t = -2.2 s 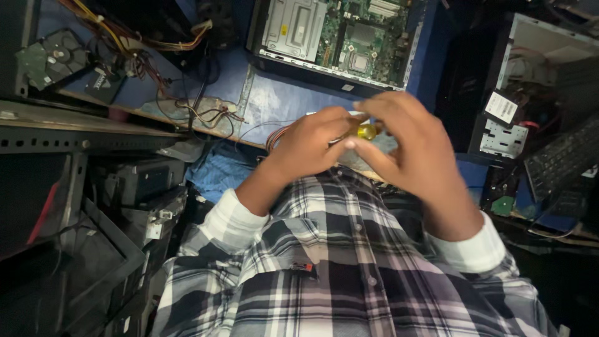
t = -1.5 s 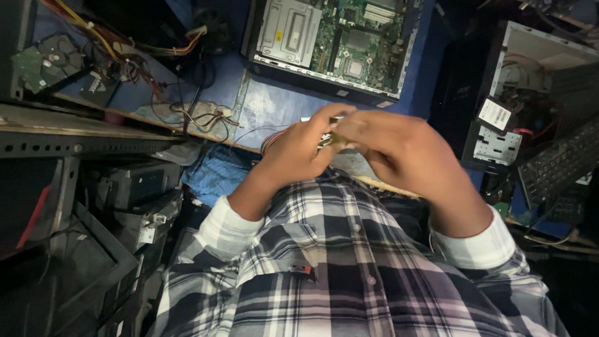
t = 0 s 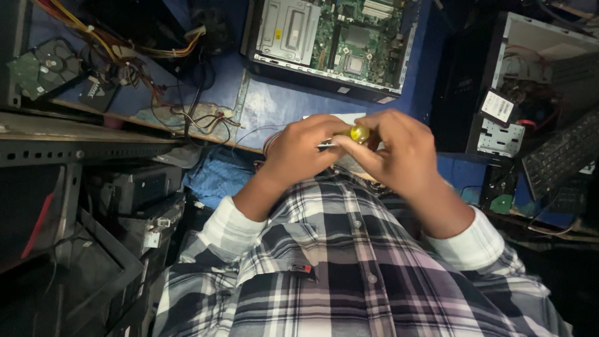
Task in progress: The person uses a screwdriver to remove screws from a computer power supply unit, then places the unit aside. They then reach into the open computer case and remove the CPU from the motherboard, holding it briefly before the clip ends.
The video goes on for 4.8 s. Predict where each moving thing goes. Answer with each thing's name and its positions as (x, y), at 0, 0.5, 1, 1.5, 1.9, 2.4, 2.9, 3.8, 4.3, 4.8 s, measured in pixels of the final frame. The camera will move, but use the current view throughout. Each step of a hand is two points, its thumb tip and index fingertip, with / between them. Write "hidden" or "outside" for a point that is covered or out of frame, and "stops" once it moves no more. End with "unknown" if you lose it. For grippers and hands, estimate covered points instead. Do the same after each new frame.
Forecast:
yellow-handled screwdriver: (356, 135) (348, 142) (359, 141) (351, 151) (351, 141) (357, 146) (358, 152) (428, 165) (423, 147) (398, 130)
left hand: (347, 145)/(352, 125) (339, 149)/(348, 137) (345, 157)/(354, 137) (345, 157)/(351, 148) (338, 147)/(343, 137) (343, 155)/(352, 136) (329, 135)/(332, 129) (385, 101)/(390, 95) (362, 104)/(363, 103) (358, 110)/(366, 104)
right hand: (337, 141)/(363, 127) (347, 153)/(339, 130) (337, 132)/(365, 134) (347, 163)/(343, 140) (337, 134)/(348, 116) (342, 155)/(355, 132) (391, 182)/(396, 163) (415, 185)/(416, 201) (413, 170)/(418, 188) (401, 162)/(401, 165)

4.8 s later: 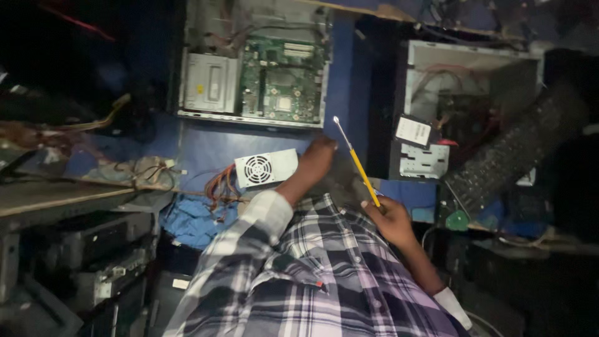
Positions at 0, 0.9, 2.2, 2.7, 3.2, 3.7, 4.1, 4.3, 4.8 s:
yellow-handled screwdriver: (362, 173) (334, 184) (331, 188) (334, 194) (341, 227) (339, 231) (338, 229) (338, 227) (323, 193)
left hand: (327, 153)/(335, 147) (266, 144)/(271, 139) (253, 153)/(260, 149) (258, 161)/(263, 159) (299, 181)/(306, 181) (302, 185)/(307, 181) (300, 185)/(306, 181) (300, 183)/(306, 182) (289, 190)/(295, 186)
right hand: (365, 205)/(367, 207) (355, 209)/(357, 207) (370, 211)/(360, 204) (370, 214)/(372, 197) (368, 261)/(365, 248) (369, 266)/(358, 256) (362, 263)/(357, 256) (359, 257)/(356, 250) (325, 206)/(332, 189)

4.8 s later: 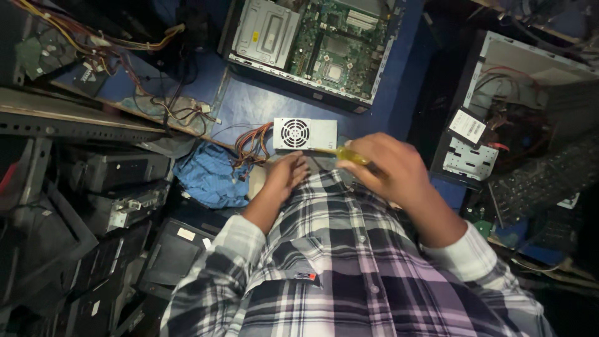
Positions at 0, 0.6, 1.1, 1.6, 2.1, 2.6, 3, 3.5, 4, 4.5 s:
yellow-handled screwdriver: (341, 154) (340, 132) (357, 133) (350, 146) (355, 142) (353, 139) (351, 145) (358, 143) (347, 163) (371, 194)
left hand: (295, 156)/(301, 154) (331, 144)/(327, 128) (340, 150)/(348, 124) (337, 150)/(354, 137) (340, 146)/(355, 121) (336, 145)/(349, 129) (344, 155)/(352, 135) (342, 160)/(352, 135) (338, 164)/(350, 157) (355, 191)/(364, 184)
right hand: (342, 168)/(351, 150) (313, 139)/(344, 125) (344, 141)/(358, 125) (354, 159)/(349, 133) (345, 154)/(349, 128) (339, 154)/(353, 131) (332, 143)/(356, 134) (342, 153)/(359, 135) (346, 174)/(350, 150) (364, 207)/(377, 194)

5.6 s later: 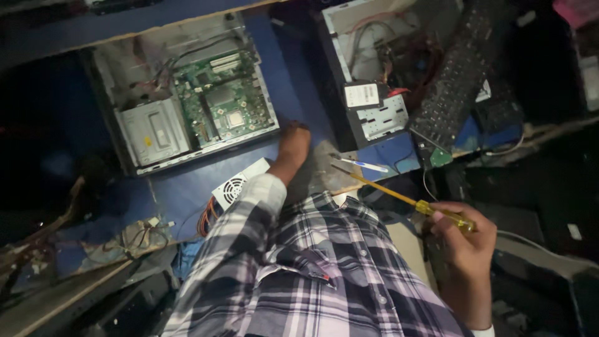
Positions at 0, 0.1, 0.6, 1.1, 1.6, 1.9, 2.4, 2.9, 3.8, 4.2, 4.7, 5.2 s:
yellow-handled screwdriver: (408, 199) (405, 197) (317, 184) (266, 193) (233, 198) (214, 200) (201, 226) (198, 225) (120, 220) (84, 244) (114, 210) (104, 218)
left hand: (301, 133)/(301, 132) (299, 142)/(302, 141) (220, 174)/(225, 168) (170, 195)/(180, 189) (142, 215)/(146, 209) (154, 203)/(160, 201) (197, 190)/(200, 187) (200, 191)/(204, 188) (165, 223)/(140, 212) (154, 214)/(142, 205) (135, 214)/(111, 204) (131, 216)/(104, 210)
right hand: (439, 215)/(436, 206) (436, 209)/(433, 201) (367, 188)/(360, 180) (309, 191)/(301, 183) (271, 192)/(264, 185) (246, 202)/(245, 188) (227, 241)/(217, 230) (222, 239)/(218, 230) (102, 243)/(132, 212) (90, 257)/(57, 240) (112, 225)/(124, 199) (88, 235)/(103, 213)

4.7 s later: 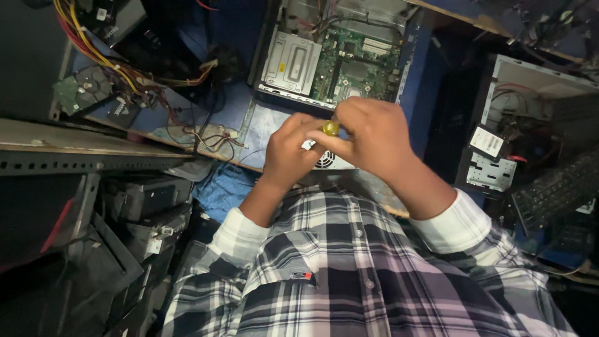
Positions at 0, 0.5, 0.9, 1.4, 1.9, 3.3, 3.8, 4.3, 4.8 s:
yellow-handled screwdriver: (329, 129) (332, 131) (319, 135) (312, 137) (307, 140) (343, 124) (328, 124) (321, 134) hidden
left hand: (328, 142)/(325, 122) (329, 142)/(323, 123) (317, 142)/(318, 127) (315, 145)/(314, 129) (316, 145)/(312, 127) (336, 136)/(335, 122) (335, 128)/(332, 108) (343, 138)/(328, 127) (345, 150)/(329, 162)
right hand: (318, 138)/(345, 127) (309, 135)/(333, 126) (328, 146)/(317, 129) (313, 150)/(314, 129) (296, 152)/(319, 140) (330, 136)/(338, 114) (344, 148)/(351, 130) (326, 175)/(351, 141) (327, 175)/(350, 141)

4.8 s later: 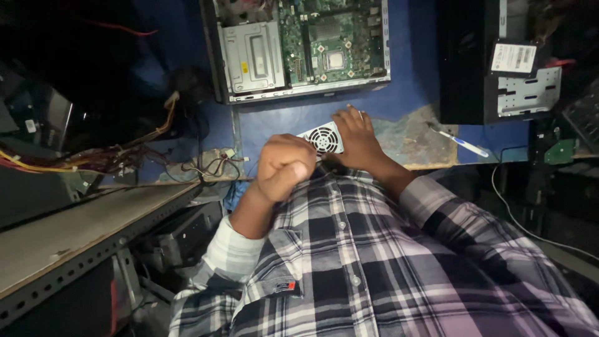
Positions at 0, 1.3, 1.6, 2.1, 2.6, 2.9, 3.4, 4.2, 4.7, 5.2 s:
yellow-handled screwdriver: hidden (284, 144) (295, 137) hidden hidden hidden hidden hidden (306, 165) (294, 141)
left hand: (303, 167)/(300, 175) (296, 151)/(291, 148) (305, 140)/(297, 133) (297, 136)/(297, 152) (331, 144)/(324, 154) (292, 140)/(297, 145) (312, 141)/(299, 154) (292, 145)/(300, 151) (331, 172)/(300, 165) (299, 143)/(302, 135)

